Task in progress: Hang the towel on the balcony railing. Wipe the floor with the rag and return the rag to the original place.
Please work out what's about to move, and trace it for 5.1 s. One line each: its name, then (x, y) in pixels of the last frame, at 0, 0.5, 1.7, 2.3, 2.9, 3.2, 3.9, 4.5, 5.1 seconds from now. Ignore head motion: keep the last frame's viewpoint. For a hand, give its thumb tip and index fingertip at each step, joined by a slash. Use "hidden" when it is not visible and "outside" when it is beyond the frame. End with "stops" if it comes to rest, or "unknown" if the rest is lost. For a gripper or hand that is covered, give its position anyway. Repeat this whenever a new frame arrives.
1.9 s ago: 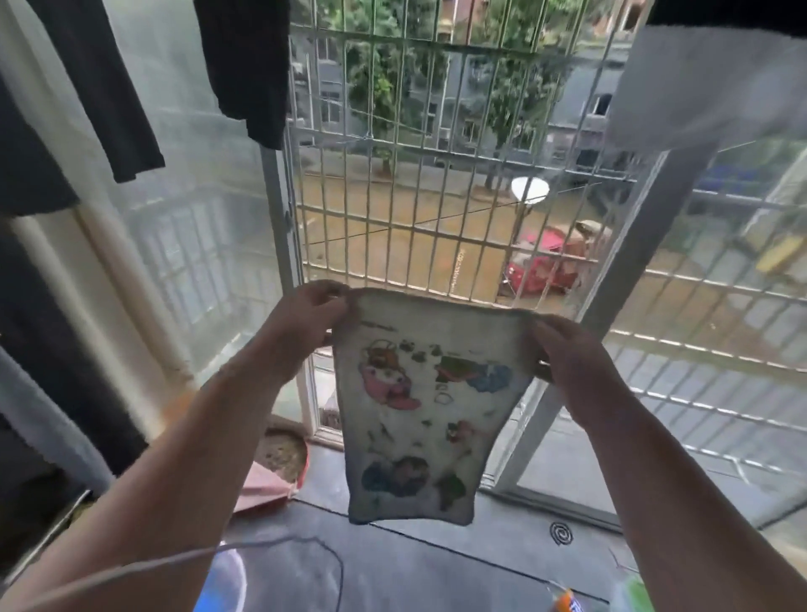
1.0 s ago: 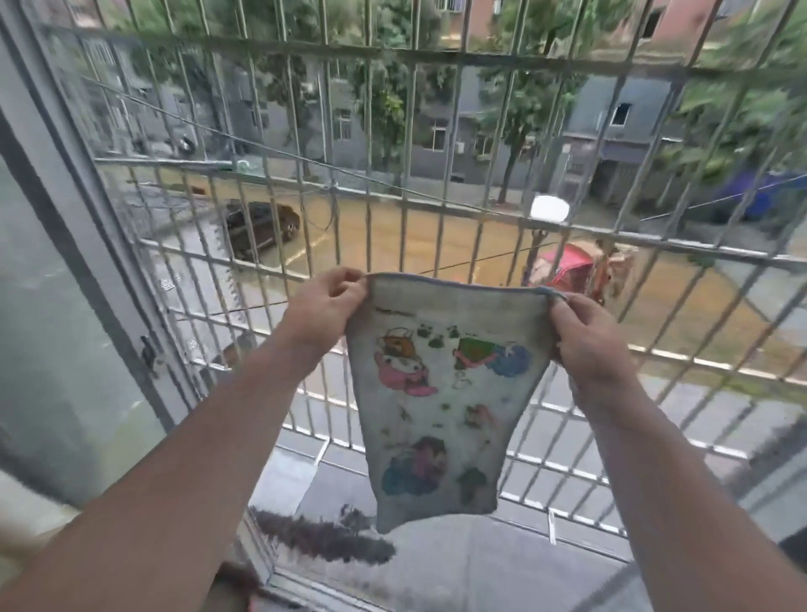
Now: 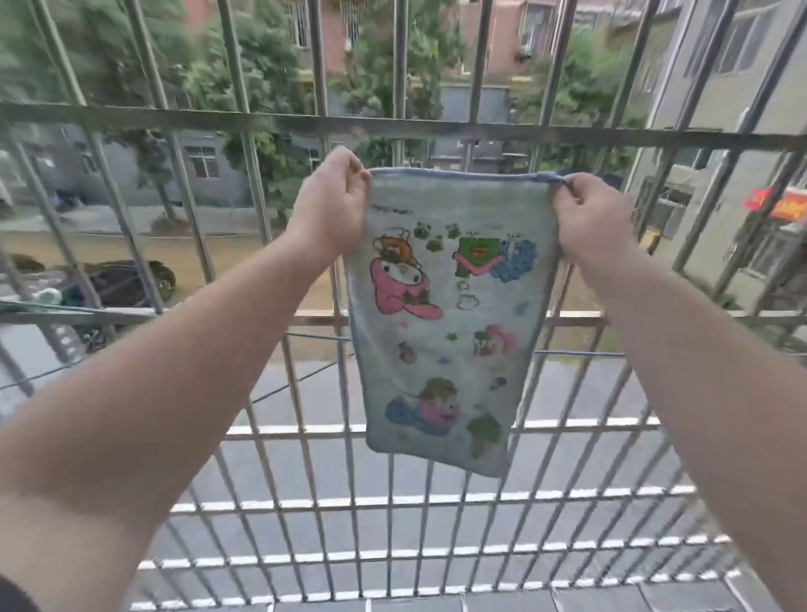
white cartoon-print towel: (449, 318) (443, 328) (465, 429) (460, 427) (457, 414) (489, 415) (531, 478) hidden hidden
left hand: (362, 172)/(361, 184) (401, 277)/(387, 274) (364, 374)/(359, 377) (359, 378)/(362, 381) (388, 363)/(390, 344) (465, 388)/(475, 356) outside unknown
right hand: (555, 182)/(545, 200) (502, 275)/(494, 277) (546, 387)/(542, 385) (525, 382)/(518, 380) (524, 388)/(520, 392) (554, 401)/(541, 356) outside unknown

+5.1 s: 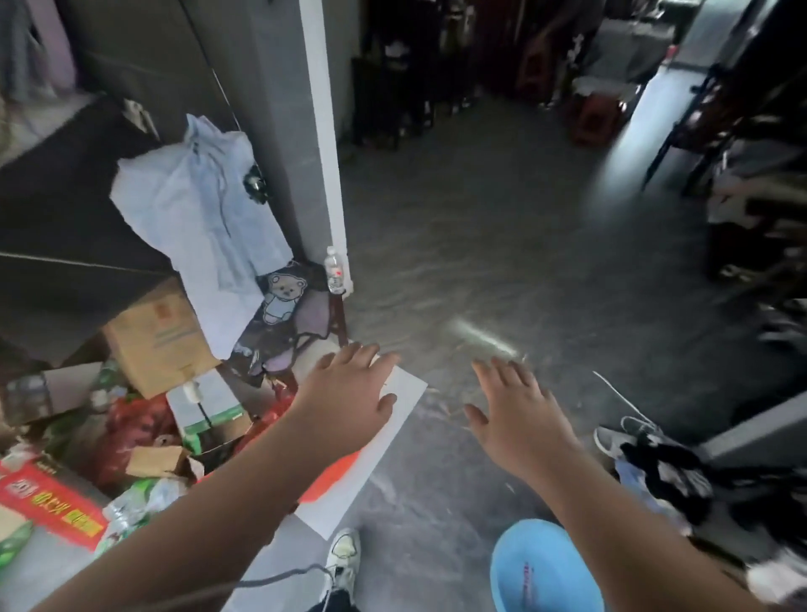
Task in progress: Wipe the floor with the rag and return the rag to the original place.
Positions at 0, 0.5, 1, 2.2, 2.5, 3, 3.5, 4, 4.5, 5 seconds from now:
left hand: (390, 391)/(393, 354) (393, 281)/(395, 268) (462, 211)/(463, 206) (421, 99)/(419, 98) (418, 80)/(414, 79) (398, 61)/(395, 58) (397, 39)/(395, 37) (400, 30)/(398, 28) (390, 38)/(389, 39) (390, 61)/(389, 64)
right hand: (467, 399)/(480, 353) (438, 281)/(452, 255) (501, 212)/(509, 198) (438, 94)/(441, 89) (436, 76)/(437, 73) (415, 53)/(416, 51) (408, 37)/(410, 34) (411, 27)/(411, 24) (400, 36)/(402, 37) (400, 61)/(401, 61)

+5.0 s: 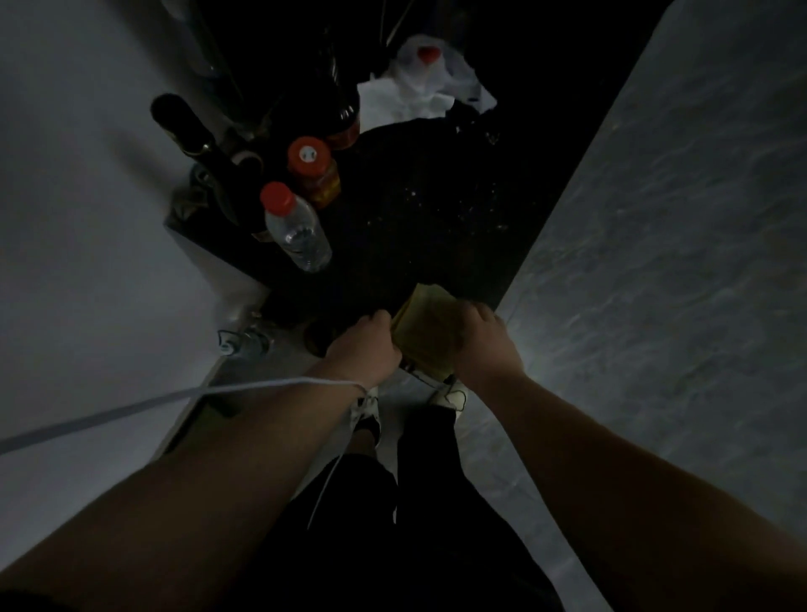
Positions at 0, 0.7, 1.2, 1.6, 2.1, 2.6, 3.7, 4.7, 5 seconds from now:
olive-green rag: (427, 329) (443, 330) (552, 410) outside outside outside outside outside outside
left hand: (398, 345)/(389, 327) (412, 331)/(413, 314) (551, 414)/(547, 405) outside outside outside unknown
right hand: (455, 345)/(457, 301) (461, 326)/(460, 322) (619, 453)/(617, 433) outside outside outside outside outside outside

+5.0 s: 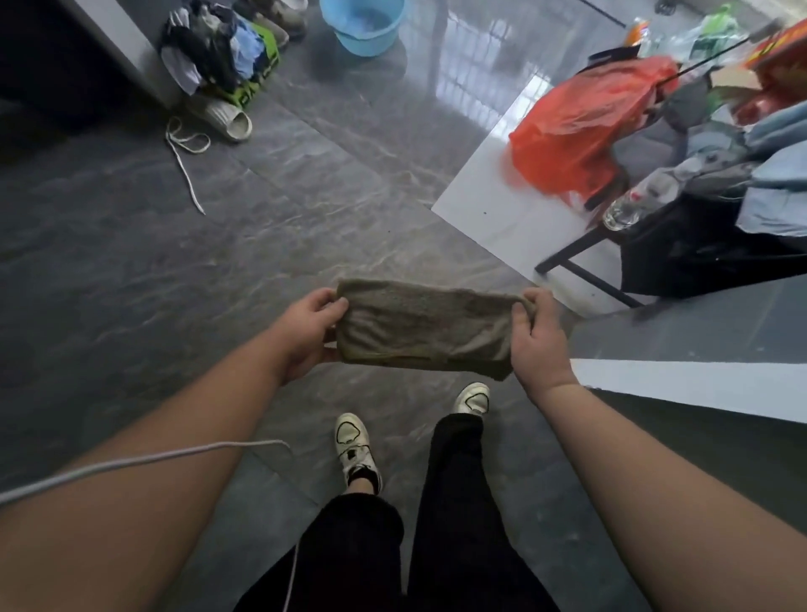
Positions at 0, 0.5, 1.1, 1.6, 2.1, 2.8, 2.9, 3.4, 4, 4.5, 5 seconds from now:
olive-green rag: (426, 328) (458, 300) (422, 317) (423, 319) (419, 326) (402, 347) (402, 347) (404, 341) (415, 287) (421, 235) (422, 217)
left hand: (348, 302)/(352, 306) (409, 280)/(412, 281) (395, 307)/(395, 310) (411, 321)/(411, 305) (412, 330)/(415, 312) (395, 356)/(396, 336) (397, 356)/(397, 336) (400, 348)/(399, 329) (415, 291)/(414, 273) (420, 238)/(420, 221) (420, 219)/(421, 203)
right hand: (516, 304)/(514, 306) (509, 290)/(509, 291) (451, 311)/(453, 313) (432, 325)/(432, 312) (425, 328)/(432, 311) (404, 356)/(411, 337) (403, 356)/(410, 336) (406, 350)/(412, 331) (417, 294)/(423, 276) (422, 239)/(429, 222) (423, 220)/(430, 204)

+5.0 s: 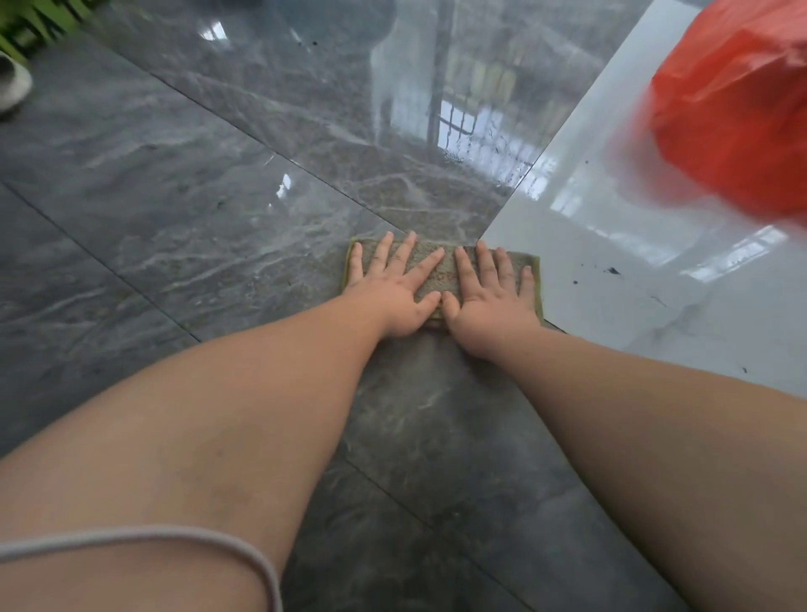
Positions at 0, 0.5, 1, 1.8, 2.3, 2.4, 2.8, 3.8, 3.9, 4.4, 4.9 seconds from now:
olive-green rag: (443, 284) (423, 399) outside (312, 478) (350, 276) (355, 239) (362, 203) (339, 241) (317, 275) (188, 441) (221, 247)
left hand: (439, 288)/(439, 244) (416, 412)/(417, 355) outside/(278, 608) (294, 500)/(300, 431) (344, 284)/(348, 239) (351, 248)/(355, 205) (358, 211)/(364, 170) (332, 248)/(343, 205) (305, 285)/(320, 238) (155, 469)/(190, 402) (209, 256)/(218, 210)
right hand: (446, 290)/(463, 247) (420, 416)/(447, 360) outside/(330, 611) (317, 500)/(337, 429) (351, 286)/(372, 240) (357, 248)/(377, 209) (363, 214)/(382, 180) (340, 255)/(369, 216) (317, 290)/(350, 249) (175, 480)/(227, 425) (220, 262)/(247, 222)

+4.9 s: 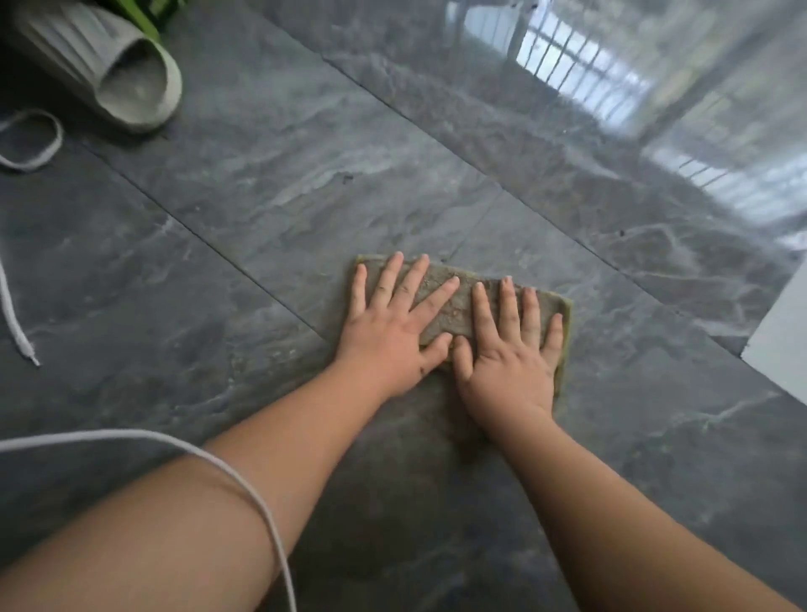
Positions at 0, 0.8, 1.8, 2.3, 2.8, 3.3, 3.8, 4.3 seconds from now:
olive-green rag: (458, 322) (471, 215) (282, 336) (332, 231) (419, 114) (456, 76) outside (597, 11)
left hand: (448, 335)/(450, 274) (460, 227)/(466, 170) (269, 349)/(272, 288) (321, 239)/(335, 183) (408, 118)/(423, 60) (444, 87)/(453, 32) (528, 3)/outside (592, 20)/outside
right hand: (459, 341)/(481, 287) (467, 228)/(495, 180) (282, 366)/(302, 307) (329, 251)/(357, 205) (416, 124)/(442, 84) (461, 91)/(480, 51) (542, 10)/outside (610, 30)/outside

